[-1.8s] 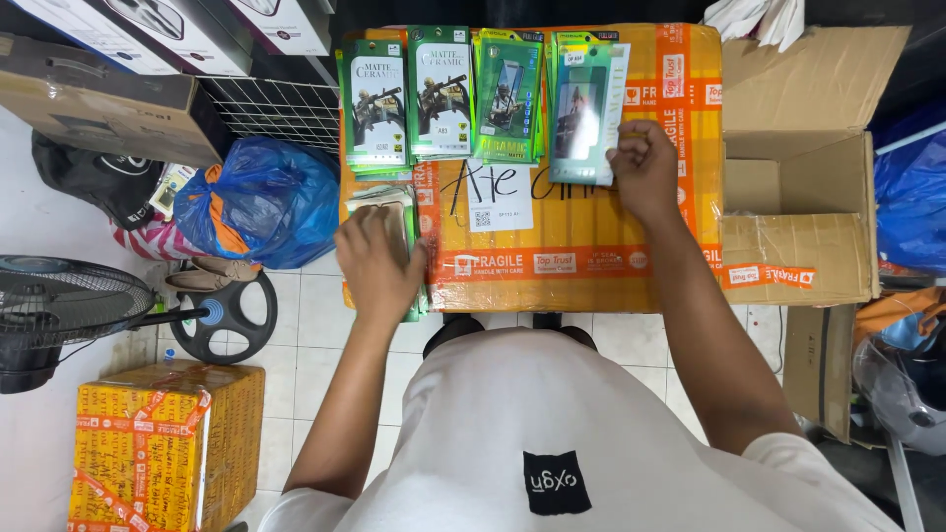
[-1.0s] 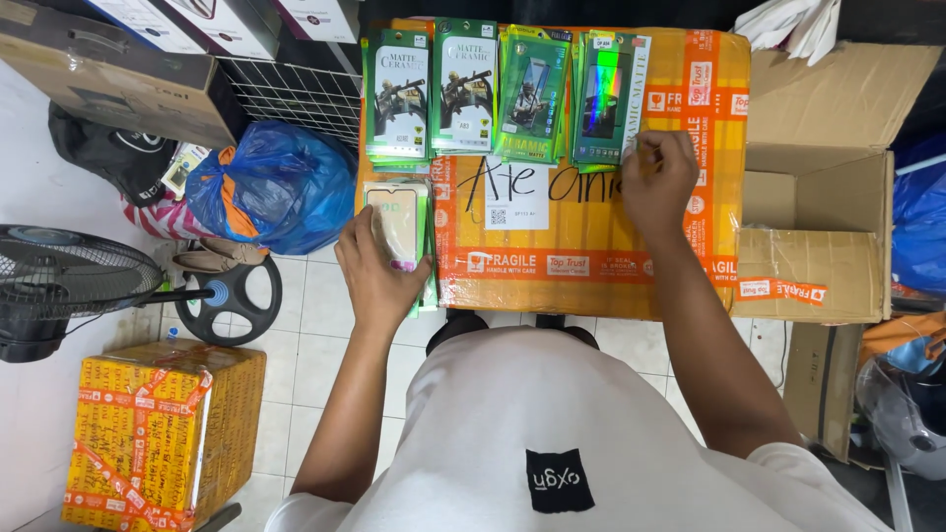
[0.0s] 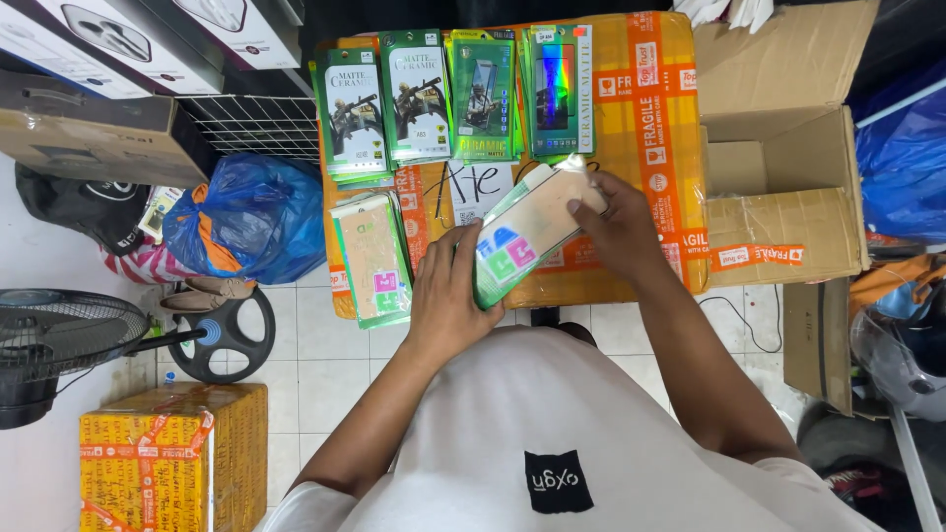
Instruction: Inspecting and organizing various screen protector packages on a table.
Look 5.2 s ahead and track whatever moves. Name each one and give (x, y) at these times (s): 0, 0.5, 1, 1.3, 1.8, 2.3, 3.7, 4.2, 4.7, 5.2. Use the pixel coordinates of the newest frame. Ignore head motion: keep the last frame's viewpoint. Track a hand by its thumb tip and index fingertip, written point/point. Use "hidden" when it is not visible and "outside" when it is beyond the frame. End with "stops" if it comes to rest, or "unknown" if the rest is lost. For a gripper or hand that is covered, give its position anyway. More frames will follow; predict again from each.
green Ceramic package sleeve: (491, 251) (505, 247) (512, 248) (512, 244) (509, 242) (512, 240) (515, 244) (519, 249) (528, 255) (528, 256)
black-edged screen protector with wipes: (538, 225) (608, 174) (571, 196) (556, 198) (554, 196) (558, 196) hidden hidden hidden hidden
left hand: (498, 294)/(474, 220) (486, 295)/(467, 225) (498, 293)/(478, 226) (494, 289)/(476, 223) (494, 290)/(472, 223) (497, 289)/(476, 221) (502, 292)/(485, 224) (504, 299)/(489, 232) stops
right hand: (571, 203)/(569, 184) (648, 162)/(657, 139) (580, 200)/(585, 163) (574, 208)/(588, 164) (572, 208)/(575, 188) (568, 213)/(587, 188) (554, 222)/(558, 204) (561, 220)/(568, 204) (570, 224)/(580, 213) (570, 228)/(574, 215)

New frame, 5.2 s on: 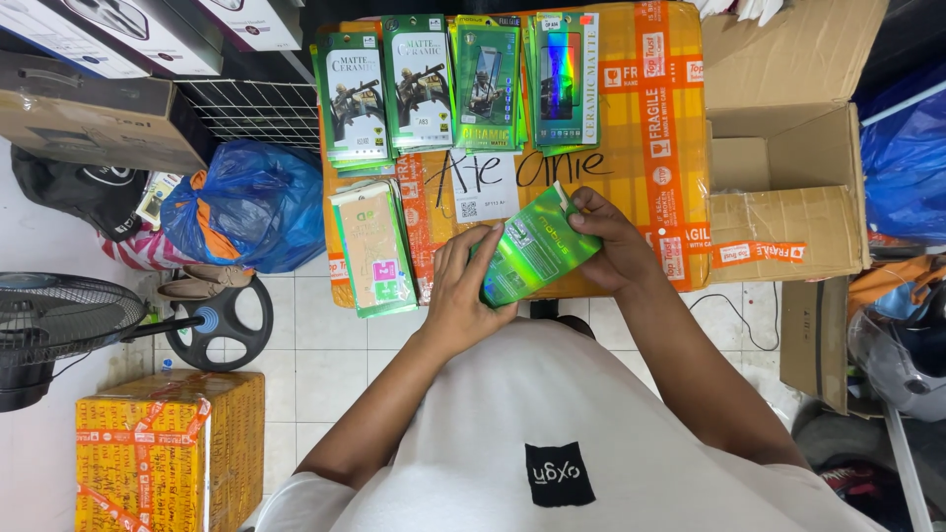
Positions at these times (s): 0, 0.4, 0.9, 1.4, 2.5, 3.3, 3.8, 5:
green Ceramic package sleeve: (532, 247) (535, 246) (525, 256) (499, 261) (472, 254) (628, 84) stops
green Ceramic package sleeve: hidden hidden hidden hidden hidden hidden (390, 287) (472, 297)
tan 9D screen protector with wipes: (374, 244) (374, 244) (374, 244) (374, 244) (374, 244) (374, 244) (363, 246) (468, 247)
left hand: (513, 298)/(500, 224) (511, 297)/(503, 229) (534, 309)/(505, 216) (519, 297)/(497, 219) (469, 259)/(487, 207) (386, 254)/(326, 225) (384, 256)/(324, 224) (484, 254)/(477, 232)
right hand: (575, 219)/(579, 206) (575, 219)/(581, 207) (556, 234)/(564, 224) (531, 242)/(540, 232) (512, 275)/(510, 261) (659, 117)/(671, 106) (649, 113)/(663, 108) (493, 259)/(499, 241)

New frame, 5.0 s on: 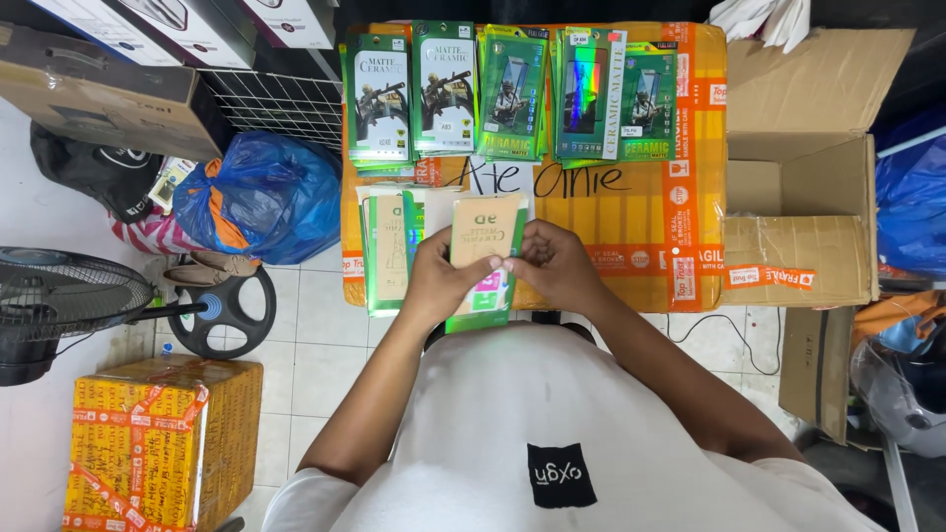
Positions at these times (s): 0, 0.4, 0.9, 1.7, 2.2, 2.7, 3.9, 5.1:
green Ceramic package sleeve: (482, 301) (489, 280) (517, 266) (527, 269) (520, 272) (512, 269) (523, 283) (535, 207)
tan 9D screen protector with wipes: (483, 251) (526, 229) (618, 155) (588, 178) (570, 201) hidden hidden hidden
left hand: (497, 260)/(492, 238) (492, 240)/(506, 226) (505, 263)/(521, 249) (514, 268)/(527, 252) (510, 270)/(522, 258) (504, 267)/(516, 248) (519, 286)/(532, 270) (502, 248)/(492, 198)
right hand: (505, 266)/(512, 249) (545, 239)/(543, 231) (618, 182)/(626, 183) (590, 212)/(594, 199) (606, 190)/(610, 181) (556, 246)/(555, 230) (559, 257)/(576, 237) (570, 239)/(583, 220)

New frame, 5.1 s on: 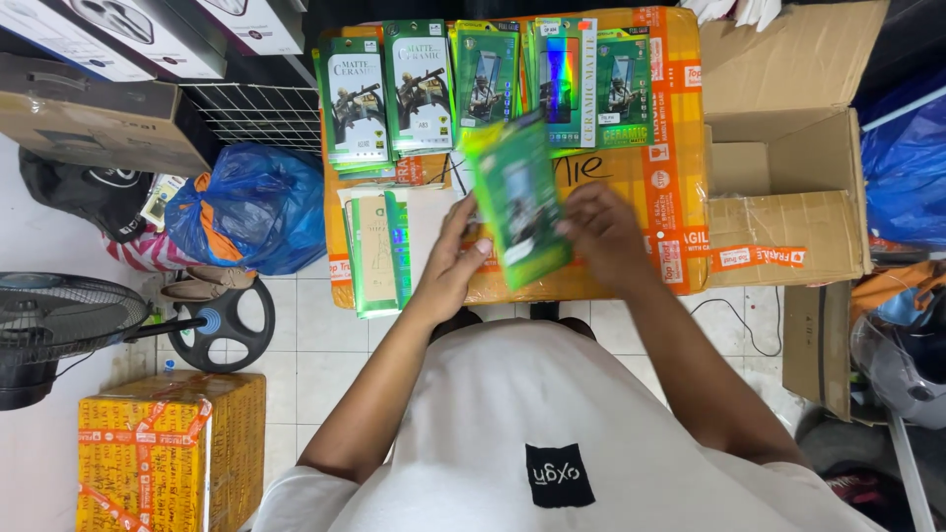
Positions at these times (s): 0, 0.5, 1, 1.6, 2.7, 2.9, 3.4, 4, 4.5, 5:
green Ceramic package sleeve: (517, 199) (641, 95) (635, 81) stops
green Ceramic package sleeve: (399, 239) (399, 239) (388, 228) (397, 223) (441, 238) (456, 241) (518, 242) (561, 262) (561, 267) (553, 277)
pale pink screen protector: (429, 222) (429, 222) (430, 240) (435, 244) (478, 233) (494, 240) (540, 251) (641, 139) (628, 148) (599, 148)
left hand: (488, 243)/(476, 193) (436, 261)/(415, 230) (430, 262)/(394, 235) (444, 275)/(400, 226) (471, 252)/(445, 208) (483, 251)/(451, 182) (509, 262)/(492, 180) (518, 276)/(513, 189) (518, 282)/(515, 193) (519, 285)/(522, 192)
right hand: (558, 229)/(569, 210) (676, 114)/(685, 96) (664, 114)/(667, 118) (494, 249)/(497, 230) (512, 240)/(515, 218) (528, 251)/(529, 227) (566, 245)/(565, 225) (651, 155)/(666, 131) (639, 155)/(653, 125) (614, 151)/(616, 117)

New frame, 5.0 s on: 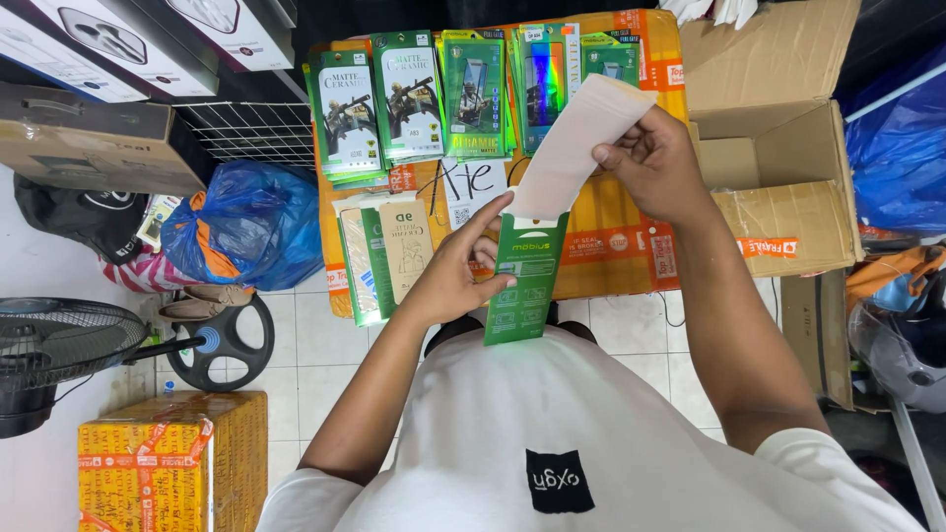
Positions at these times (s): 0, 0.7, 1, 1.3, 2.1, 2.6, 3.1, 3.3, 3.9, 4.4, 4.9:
green Ceramic package sleeve: (525, 275) (504, 259) (508, 245) (519, 239) (533, 226) (531, 238) (528, 240) (529, 240) (536, 246) (537, 242) (497, 242)
left hand: (510, 286)/(508, 193) (497, 242)/(498, 197) (519, 250)/(491, 187) (516, 280)/(481, 189) (532, 272)/(497, 180) (523, 280)/(499, 186) (522, 289)/(501, 190) (521, 290)/(506, 193) (528, 293)/(521, 199) (527, 288)/(511, 193) (484, 255)/(500, 186)
right hand: (597, 148)/(598, 115) (584, 162)/(583, 135) (587, 158)/(584, 128) (590, 154)/(596, 121) (560, 216)/(559, 200) (570, 207)/(570, 193) (539, 232)/(542, 216) (539, 235)/(545, 217) (549, 238)/(557, 221) (546, 233)/(559, 231) (525, 274)/(527, 257)

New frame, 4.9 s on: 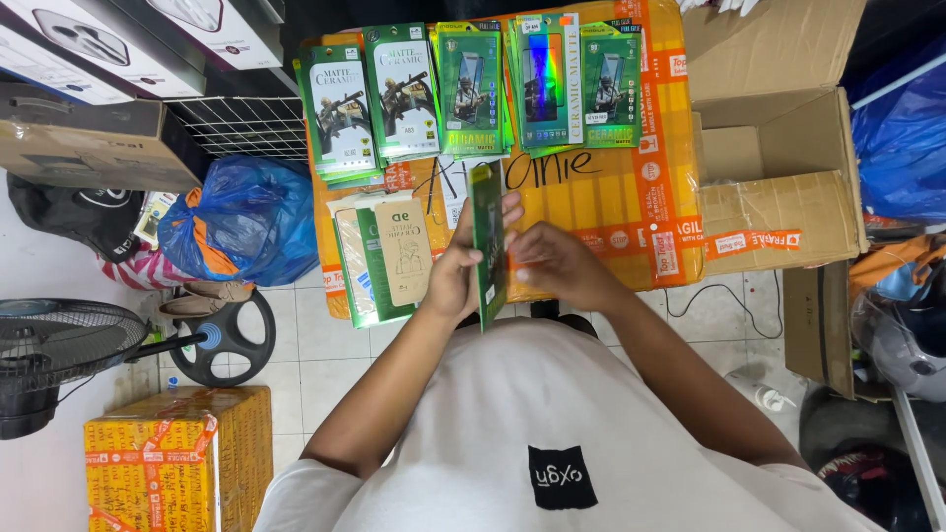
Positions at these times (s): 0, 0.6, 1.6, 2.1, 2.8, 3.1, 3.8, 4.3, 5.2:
green Ceramic package sleeve: (488, 244) (646, 86) (621, 86) stops
green Matte Ceramic sleeve: (374, 263) (374, 263) (374, 263) (389, 255) (497, 250) (526, 250) (520, 274) (532, 276) (525, 263)
tan 9D Ceramic screen protector: (405, 253) (405, 253) (405, 253) (413, 244) (513, 236) (564, 188) (568, 167) (583, 150) (542, 176)
left hand: (476, 257)/(492, 187) (482, 257)/(475, 224) (434, 268)/(393, 239) (422, 270)/(375, 232) (459, 237)/(479, 236) (466, 238)/(473, 225) (471, 243)/(479, 225) (478, 251)/(482, 231) (481, 239)/(487, 219)
right hand: (519, 274)/(521, 257) (659, 131)/(676, 103) (595, 160)/(601, 155) (537, 213)/(540, 205) (523, 238)/(516, 221) (564, 196)/(567, 177) (562, 182)/(571, 161) (584, 161)/(594, 144) (582, 166)/(588, 148)

